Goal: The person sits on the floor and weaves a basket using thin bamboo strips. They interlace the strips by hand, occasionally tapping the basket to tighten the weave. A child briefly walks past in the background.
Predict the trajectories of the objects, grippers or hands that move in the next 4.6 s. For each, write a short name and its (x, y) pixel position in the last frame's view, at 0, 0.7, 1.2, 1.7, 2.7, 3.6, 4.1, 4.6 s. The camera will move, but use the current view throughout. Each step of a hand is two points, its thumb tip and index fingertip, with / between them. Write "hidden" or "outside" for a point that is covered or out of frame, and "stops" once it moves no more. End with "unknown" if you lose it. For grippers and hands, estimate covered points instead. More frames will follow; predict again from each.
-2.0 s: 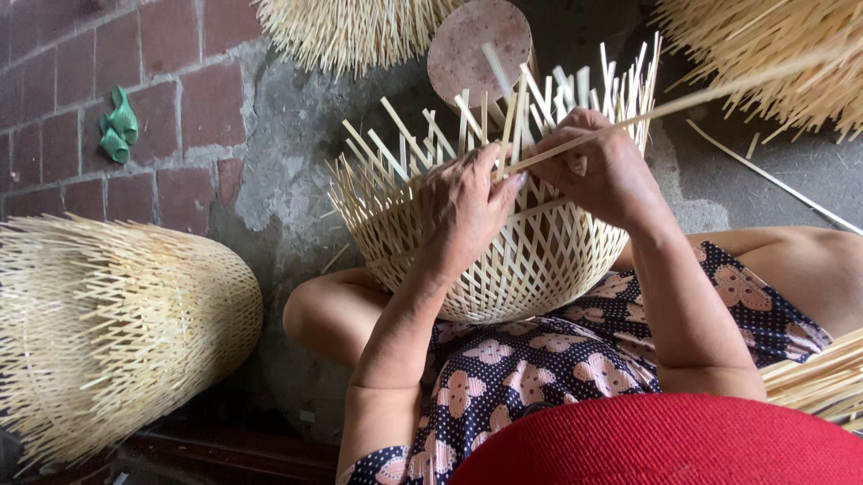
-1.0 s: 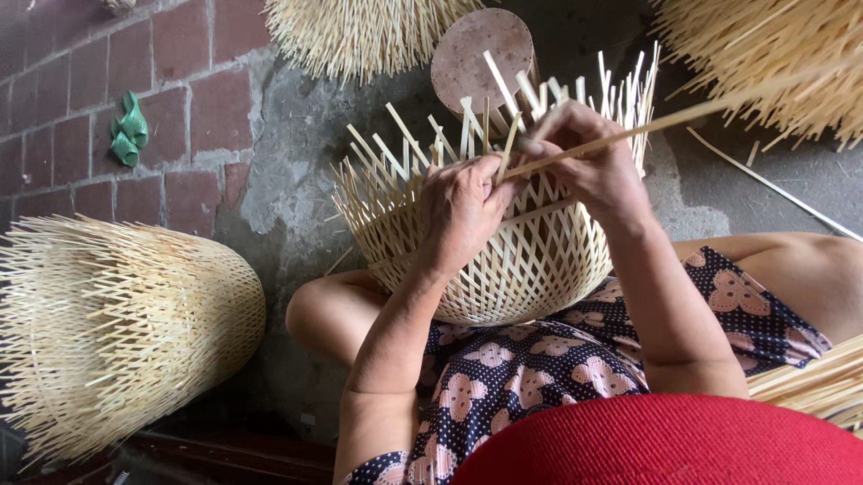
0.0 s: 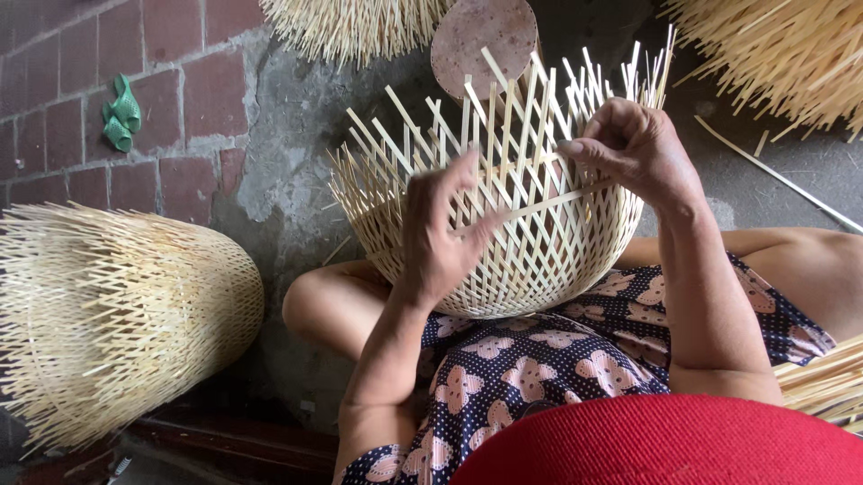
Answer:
unfinished open-weave bamboo basket: (496, 209) (509, 209) (505, 213) (491, 221) (491, 217) (491, 221) stops
long thin bamboo weaving strip: (566, 155) (559, 155) (570, 158) (569, 167) (601, 150) (607, 157) stops
left hand: (511, 212)/(474, 157) (451, 235)/(404, 174) (441, 228)/(398, 177) (512, 229)/(482, 182) (513, 220)/(501, 171) (521, 215)/(499, 171) (527, 215)/(504, 179) (527, 216)/(503, 187)
right hand: (574, 145)/(582, 145) (607, 140)/(617, 143) (618, 172)/(636, 154) (601, 189)/(615, 154) (539, 145)/(545, 143) (527, 168)/(535, 132) (517, 166)/(526, 115) (510, 168)/(515, 138)

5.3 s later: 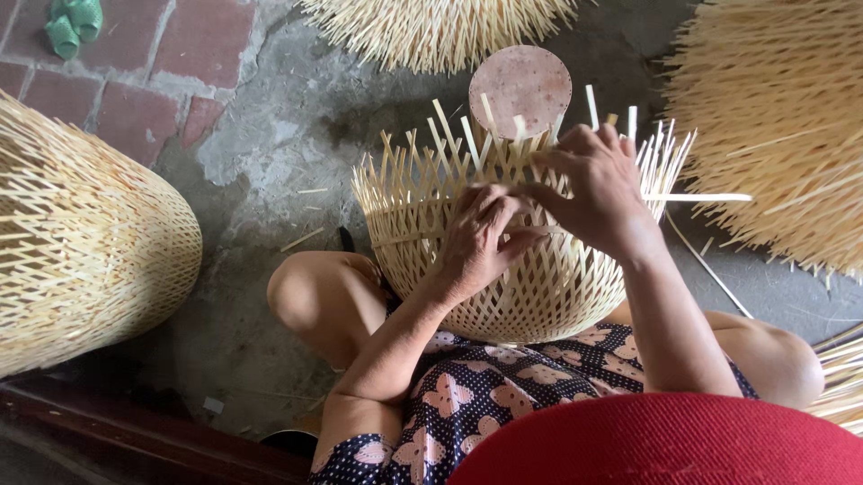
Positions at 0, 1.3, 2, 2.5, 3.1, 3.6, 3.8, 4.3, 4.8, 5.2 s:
unfinished open-weave bamboo basket: (502, 234) (549, 233) (511, 232) (526, 237) stops
long thin bamboo weaving strip: (634, 197) (667, 197) (638, 187) (644, 194) (646, 195) (640, 189) (647, 192) (655, 185) (611, 199) (658, 189)
left hand: (541, 242)/(522, 212) (421, 250)/(394, 204) (386, 244)/(344, 212) (407, 227)/(389, 205) (513, 248)/(489, 190) (518, 230)/(511, 179) (521, 232)/(518, 172) (527, 217)/(527, 179) (540, 224)/(528, 189) (551, 222)/(542, 197)
right hand: (532, 193)/(540, 168) (714, 210)/(678, 187) (646, 194)/(619, 192) (670, 201)/(654, 182) (647, 203)/(642, 196) (666, 199)/(665, 202) (567, 218)/(578, 175) (538, 204)/(562, 213) (575, 197)/(574, 192) (565, 194)/(582, 181)

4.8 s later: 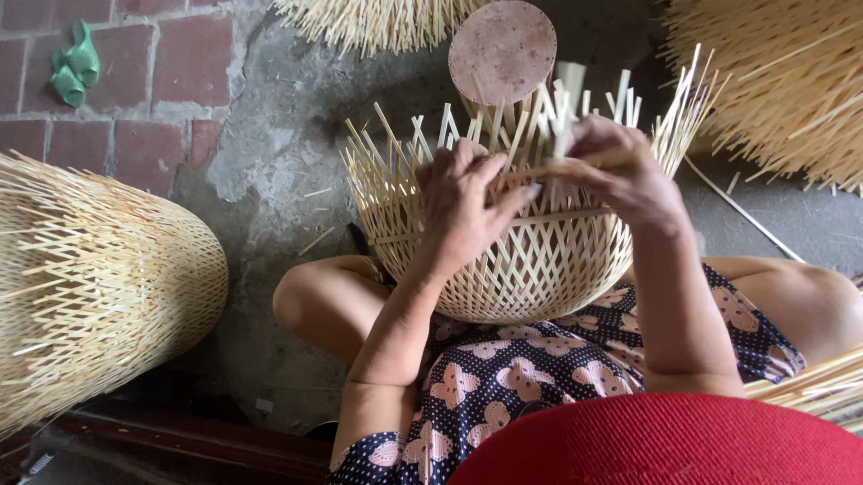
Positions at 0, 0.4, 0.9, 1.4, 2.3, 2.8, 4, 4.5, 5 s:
long thin bamboo weaving strip: (600, 162) (651, 144) (649, 147) (623, 168) (575, 179) (579, 177) (569, 175) (569, 179) (571, 162)
left hand: (529, 197)/(512, 162) (539, 194)/(527, 169) (537, 199)/(531, 169) (533, 193)/(510, 132) (505, 217)/(474, 149) (477, 234)/(441, 165) (465, 226)/(437, 163) (470, 227)/(437, 159) (472, 212)/(441, 148)
right hand: (559, 166)/(558, 160) (553, 162)/(569, 146) (569, 166)/(581, 164) (586, 161)/(610, 175) (578, 216)/(593, 172) (633, 185)/(640, 141) (626, 171)/(632, 151) (631, 162)/(633, 156) (661, 148)/(658, 139)

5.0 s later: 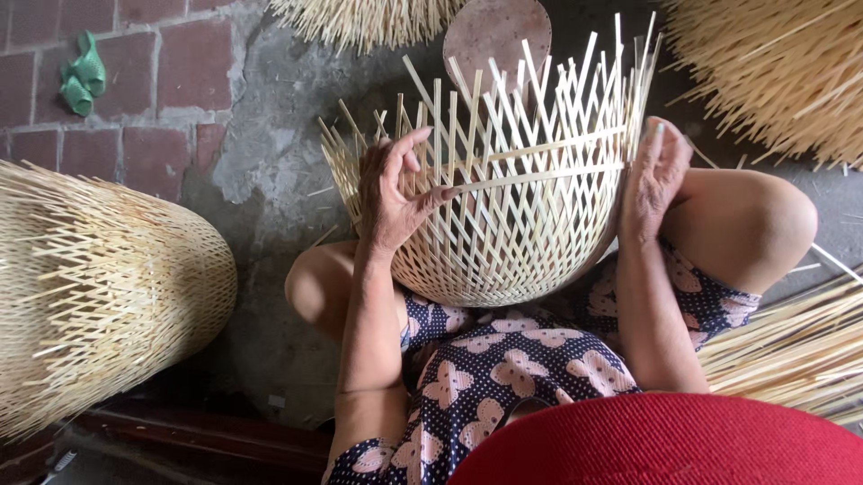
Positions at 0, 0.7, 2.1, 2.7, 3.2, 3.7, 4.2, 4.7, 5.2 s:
unfinished open-weave bamboo basket: (494, 191) (479, 196) (479, 196) (481, 196) (476, 197) (479, 196) (482, 202) stops
long thin bamboo weaving strip: (560, 144) (574, 140) (589, 140) (599, 130) (598, 134) (554, 137) (572, 135) (580, 142) (589, 145)
left hand: (457, 197)/(425, 134) (501, 181)/(467, 124) (495, 171)/(478, 130) (496, 168)/(487, 129) (500, 172)/(466, 107) (500, 176)/(466, 108) (499, 177)/(491, 133) (497, 185)/(489, 159) (513, 181)/(510, 149)
right hand: (657, 126)/(654, 116) (580, 146)/(582, 125) (544, 132)/(532, 126) (561, 89)/(533, 97) (537, 136)/(535, 139) (548, 137)/(566, 136) (597, 144)/(604, 117) (512, 175)/(518, 157) (530, 152)/(525, 131)

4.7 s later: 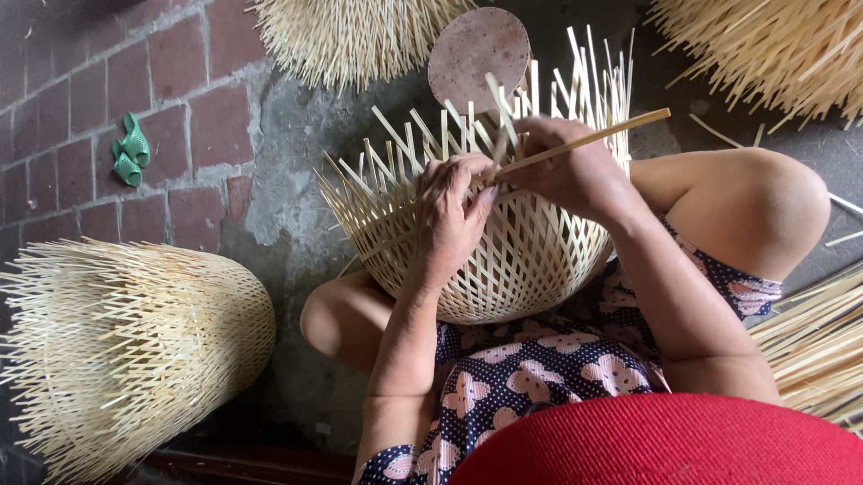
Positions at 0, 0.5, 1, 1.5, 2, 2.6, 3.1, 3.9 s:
unfinished open-weave bamboo basket: (483, 216) (480, 212) (481, 214) (478, 215) (486, 211) (498, 195) (489, 196) (491, 198)
long thin bamboo weaving strip: (580, 143) (590, 145) (588, 141) (585, 141) (553, 157) (535, 152) (533, 154) (555, 153)
left hand: (498, 189)/(488, 164) (514, 186)/(507, 154) (517, 186)/(510, 139) (522, 185)/(497, 121) (492, 157)/(468, 111) (451, 200)/(425, 177) (477, 212)/(463, 219) (513, 197)/(512, 175)
right hand: (513, 180)/(518, 161) (532, 154)/(526, 133) (547, 157)/(542, 142) (576, 170)/(576, 161) (561, 157)/(569, 155) (591, 141)/(599, 142) (585, 143)/(601, 147) (593, 146)/(604, 144)

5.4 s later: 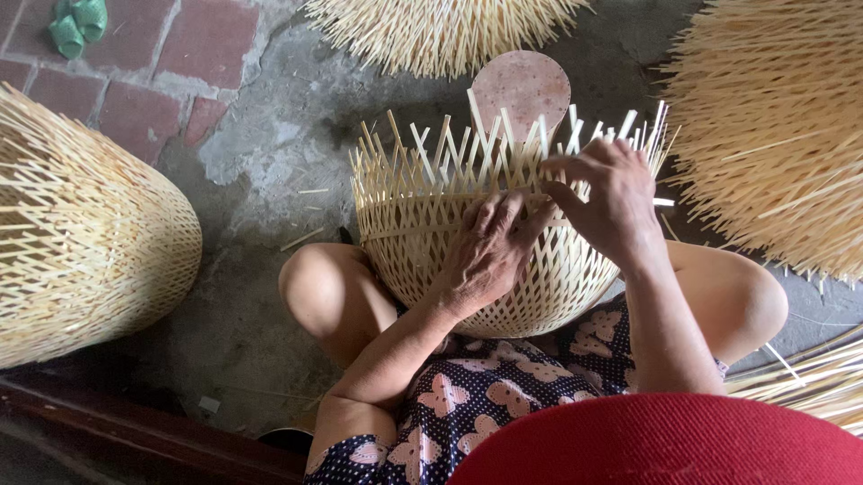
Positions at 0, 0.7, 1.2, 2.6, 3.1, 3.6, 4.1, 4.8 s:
unfinished open-weave bamboo basket: (499, 229) (503, 233) (499, 235) (507, 226) (504, 223) (509, 236) (511, 235) (539, 217)
long thin bamboo weaving strip: (593, 195) (587, 197) (580, 197) (600, 192) (593, 183) (591, 197) (583, 202) (557, 176)
left hand: (529, 233)/(547, 200) (538, 234)/(554, 201) (547, 236)/(561, 206) (568, 252)/(554, 205) (476, 220)/(447, 182) (390, 233)/(358, 204) (367, 216)/(384, 205) (382, 211)/(394, 202)
right hand: (543, 188)/(547, 169) (540, 189)/(550, 167) (521, 185)/(538, 177) (514, 175)/(514, 163) (712, 144)/(738, 124) (657, 172)/(629, 172) (664, 160)/(629, 164) (704, 151)/(662, 151)

